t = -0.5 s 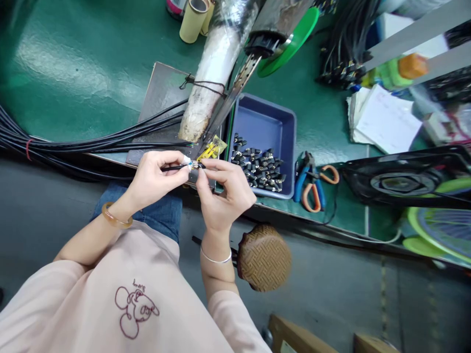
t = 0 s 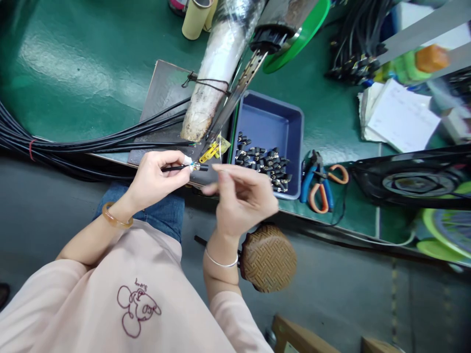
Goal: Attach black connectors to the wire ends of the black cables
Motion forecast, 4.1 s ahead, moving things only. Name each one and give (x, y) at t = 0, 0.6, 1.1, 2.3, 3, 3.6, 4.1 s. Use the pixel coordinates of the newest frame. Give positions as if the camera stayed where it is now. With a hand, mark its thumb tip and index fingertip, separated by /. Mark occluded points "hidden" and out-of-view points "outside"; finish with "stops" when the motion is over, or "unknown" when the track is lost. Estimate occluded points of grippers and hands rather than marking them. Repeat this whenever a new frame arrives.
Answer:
black cable with connector on its end: (177, 168) (178, 174) (176, 173) (179, 160) (178, 165) (177, 164) (179, 179)
left hand: (192, 171)/(189, 174) (188, 176)/(189, 182) (193, 177)/(192, 181) (197, 162)/(196, 165) (195, 168)/(192, 171) (193, 166)/(193, 168) (189, 183)/(189, 189)
right hand: (223, 173)/(223, 173) (211, 182)/(216, 183) (203, 176)/(204, 181) (203, 166)/(204, 173) (200, 168)/(202, 174) (198, 168)/(200, 176) (240, 179)/(240, 183)

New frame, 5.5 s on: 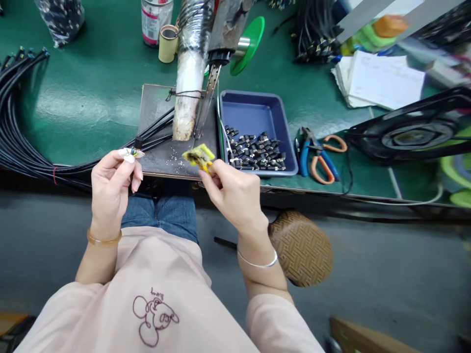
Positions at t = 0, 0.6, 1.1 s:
black cable with connector on its end: (130, 153) (178, 171) (178, 165)
small yellow clip tool: (199, 158) (206, 151) (206, 151)
left hand: (140, 157)/(134, 160) (193, 171)/(190, 172) (195, 164)/(193, 168)
right hand: (201, 172)/(210, 183) (236, 166)/(236, 160) (201, 165)/(202, 172)

